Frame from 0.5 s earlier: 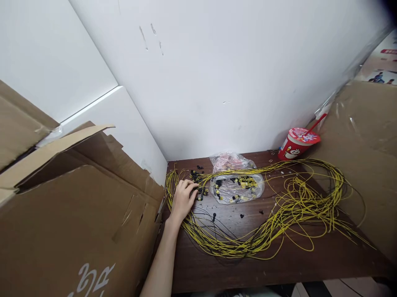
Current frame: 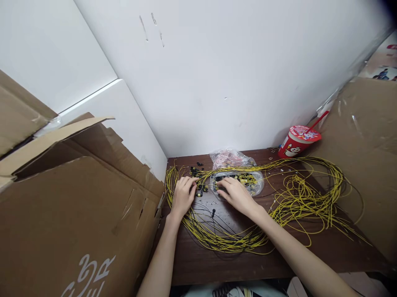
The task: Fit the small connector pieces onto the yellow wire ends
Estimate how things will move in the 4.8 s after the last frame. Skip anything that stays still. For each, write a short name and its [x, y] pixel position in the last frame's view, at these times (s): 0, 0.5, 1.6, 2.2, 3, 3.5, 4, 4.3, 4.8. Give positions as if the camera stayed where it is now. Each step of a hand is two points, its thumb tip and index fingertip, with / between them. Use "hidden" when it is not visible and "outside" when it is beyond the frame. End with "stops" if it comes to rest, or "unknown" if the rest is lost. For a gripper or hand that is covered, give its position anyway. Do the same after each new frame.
thin yellow wire: hidden [211, 182] [246, 192] [192, 190] [200, 181] [238, 169] [253, 161] [213, 171] [215, 174]
left hand: [196, 185]/[200, 180] [197, 189]/[201, 190] [189, 192]/[192, 190] [190, 192]/[190, 184] [193, 188]/[195, 186] [197, 171]/[198, 173] [191, 169]/[192, 171] [207, 174]/[209, 175] [215, 177]/[213, 174]
right hand: [219, 190]/[216, 186] [225, 180]/[223, 182] unknown

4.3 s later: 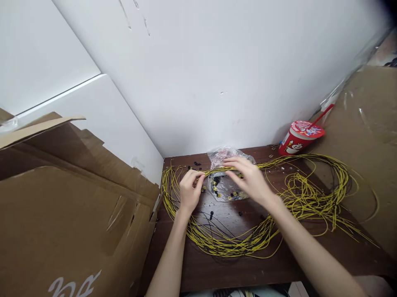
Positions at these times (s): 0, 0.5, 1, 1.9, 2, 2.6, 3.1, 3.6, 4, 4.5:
thin yellow wire: [210, 172] [212, 174] [215, 178] [212, 177] [212, 177] [214, 178] [215, 179] [215, 182] [217, 191] [218, 190]
left hand: [203, 175]/[205, 176] [212, 178]/[210, 174] [215, 179]/[211, 173] [211, 178]/[206, 172] [212, 178]/[207, 173] [214, 179]/[214, 178] [214, 179]/[214, 178] [217, 182]/[216, 185] [220, 193]/[220, 194] [220, 189]/[218, 193]
right hand: [231, 169]/[226, 166] [219, 178]/[218, 182] [219, 179]/[218, 183] [218, 182]/[218, 185] [218, 182]/[217, 184] [217, 181]/[217, 185] [219, 180]/[219, 183] [221, 182]/[217, 183] [217, 190]/[212, 190] [219, 185]/[217, 188]

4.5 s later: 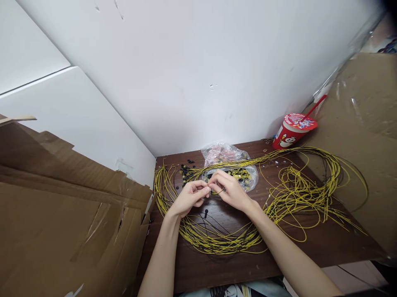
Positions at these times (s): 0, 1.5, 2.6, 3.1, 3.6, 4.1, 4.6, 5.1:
thin yellow wire: [211, 189] [207, 183] [215, 182] [212, 180] [212, 180] [212, 181] [213, 183] [214, 184]
left hand: [212, 189]/[211, 192] [206, 181]/[207, 183] [213, 186]/[218, 184] [211, 182]/[211, 183] [214, 183]/[214, 182] [212, 183]/[213, 181] [211, 186]/[213, 185] [213, 188]/[213, 188]
right hand: [211, 185]/[209, 188] [212, 186]/[210, 187] [214, 180]/[218, 182] [213, 180]/[215, 183] [213, 180]/[212, 183] [213, 180]/[213, 183] [212, 184]/[214, 187] [213, 186]/[216, 188]

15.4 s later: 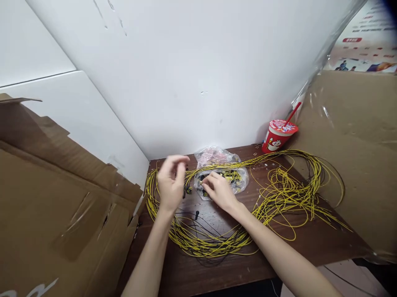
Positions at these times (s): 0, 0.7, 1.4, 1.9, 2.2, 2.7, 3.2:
left hand: [189, 168]/[194, 166] [199, 187]/[199, 191] [199, 190]/[199, 192] [196, 191]/[192, 195] [197, 188]/[194, 193] [200, 188]/[203, 187] [204, 190]/[202, 195]
right hand: [204, 184]/[203, 186] [205, 185]/[204, 188] [204, 188]/[204, 190] [204, 190]/[203, 193] [203, 189]/[203, 193] [204, 185]/[205, 189] [203, 192]/[207, 193]

